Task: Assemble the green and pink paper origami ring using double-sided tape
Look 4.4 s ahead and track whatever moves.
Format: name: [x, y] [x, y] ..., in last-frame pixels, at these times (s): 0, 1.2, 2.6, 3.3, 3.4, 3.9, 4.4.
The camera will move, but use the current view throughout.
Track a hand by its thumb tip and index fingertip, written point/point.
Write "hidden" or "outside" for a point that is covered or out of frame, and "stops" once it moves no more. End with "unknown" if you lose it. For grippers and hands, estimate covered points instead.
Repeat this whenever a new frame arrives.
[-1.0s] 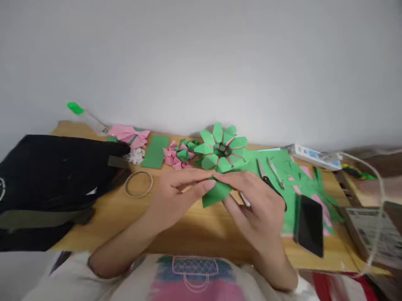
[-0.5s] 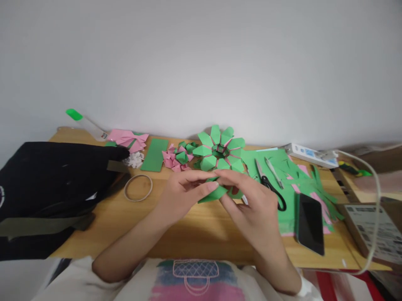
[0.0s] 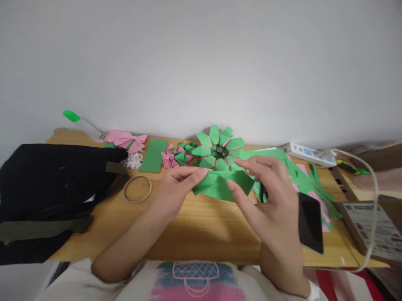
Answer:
green folded paper piece: [221, 184] [223, 196] [216, 193] [202, 176] [200, 171] [200, 175] [198, 182]
left hand: [210, 171]/[209, 171] [214, 176]/[214, 182] [210, 178]/[207, 184] unknown
right hand: [232, 181]/[233, 164] [227, 183]/[220, 174] [213, 179]/[214, 186] [219, 174]/[219, 190] [216, 175]/[214, 191] [212, 186]/[210, 170] [215, 182]/[209, 181]

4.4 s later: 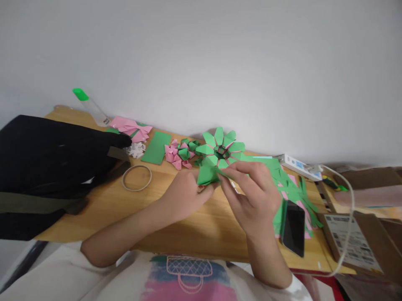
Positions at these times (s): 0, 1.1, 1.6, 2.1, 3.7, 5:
green folded paper piece: [209, 173] [222, 209] [221, 182] [222, 181] [218, 176] [215, 181]
right hand: [224, 176]/[220, 173] [232, 212]/[222, 197] [224, 196]/[215, 185] [219, 196]/[213, 187] [245, 194]/[251, 175] [225, 183]/[224, 178]

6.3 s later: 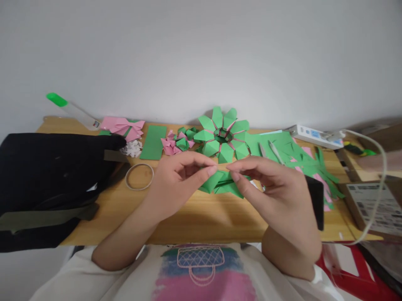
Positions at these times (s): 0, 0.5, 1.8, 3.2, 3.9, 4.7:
green folded paper piece: [221, 182] [221, 182] [219, 177] [215, 167] [213, 165] [212, 164]
left hand: [216, 167]/[218, 169] [216, 166]/[219, 166] [205, 161]/[206, 162] [208, 165]/[212, 159] [213, 160]/[212, 160] [212, 159]/[210, 157]
right hand: [235, 173]/[227, 172] [233, 172]/[226, 166] [234, 166]/[229, 160] [236, 172]/[233, 151] [227, 167]/[225, 163] [233, 166]/[227, 160]

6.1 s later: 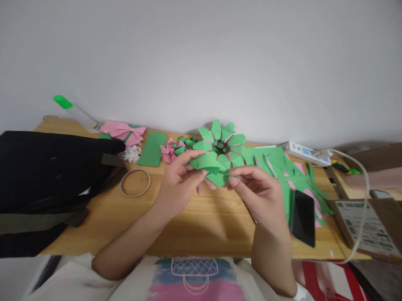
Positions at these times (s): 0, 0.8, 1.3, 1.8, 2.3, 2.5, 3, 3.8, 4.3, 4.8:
green folded paper piece: [214, 170] [212, 174] [214, 182] [210, 173] [211, 165] [213, 166] [217, 172] [213, 169] [215, 171] [206, 187]
left hand: [211, 170]/[208, 155] [205, 176]/[210, 160] [198, 180]/[218, 163] [202, 175]/[212, 157] [205, 165]/[203, 151] [208, 166]/[209, 153] [215, 169]/[219, 156] [214, 165]/[209, 154] [218, 173]/[215, 156] [201, 177]/[204, 172]
right hand: [228, 179]/[229, 172] [238, 188]/[234, 185] [240, 188]/[238, 198] [232, 197]/[229, 193] [229, 173]/[229, 179] [226, 175]/[225, 179] [227, 174]/[227, 181] [230, 184]/[227, 184] [225, 174]/[223, 178] [210, 184]/[208, 187]

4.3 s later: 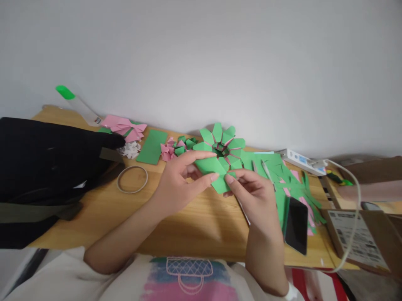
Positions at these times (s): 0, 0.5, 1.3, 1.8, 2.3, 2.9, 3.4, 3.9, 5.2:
green folded paper piece: [215, 173] [204, 188] [189, 194] stops
roll of double-sided tape: [133, 179] [133, 179] [126, 184] [130, 221] outside [158, 294] [184, 251] [202, 228] [216, 168]
black-handled scissors: [259, 188] [259, 188] [259, 188] [259, 188] [259, 188] [259, 188] [259, 188] [261, 188] [279, 192]
left hand: [218, 175]/[216, 158] [200, 178]/[203, 173] [135, 192]/[141, 188] [142, 212]/[146, 212] [150, 274]/[155, 257] [170, 263]/[178, 252] [177, 237]/[192, 221] [196, 211]/[193, 195] [222, 159]/[230, 143]
right hand: [225, 176]/[223, 180] [209, 185]/[207, 188] [190, 200]/[194, 193] [185, 212]/[185, 194] [184, 221]/[176, 217] [196, 219]/[190, 214] [207, 211]/[201, 204] [259, 193]/[258, 193] [286, 221]/[265, 202]

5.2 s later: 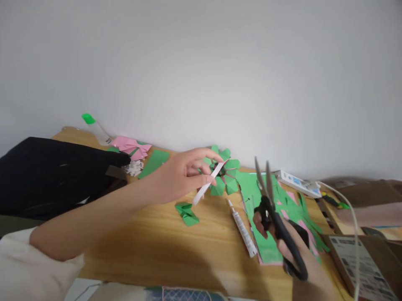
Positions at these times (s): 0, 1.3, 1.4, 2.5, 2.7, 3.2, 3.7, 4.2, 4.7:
roll of double-sided tape: [208, 184] hidden hidden [129, 198] stops
black-handled scissors: [270, 211] [272, 198] [266, 207] [255, 209] stops
small piece of white tape: hidden [183, 185] [162, 186] [169, 210] [176, 213] [182, 214] [200, 206] [196, 200] [195, 200]
left hand: [215, 177]/[222, 164] [180, 189]/[189, 180] [161, 192]/[168, 181] [149, 221]/[167, 209] [157, 227]/[172, 214] [173, 232]/[181, 213] [176, 240]/[184, 224] [179, 242]/[185, 225] [184, 241]/[186, 223]
right hand: [275, 238]/[258, 221] [266, 210]/[276, 222] [265, 217]/[270, 223] [192, 219]/[188, 221] [181, 218]/[177, 217] [186, 219]/[183, 222] [202, 219]/[201, 210] [197, 220]/[196, 202] [197, 219]/[195, 202]

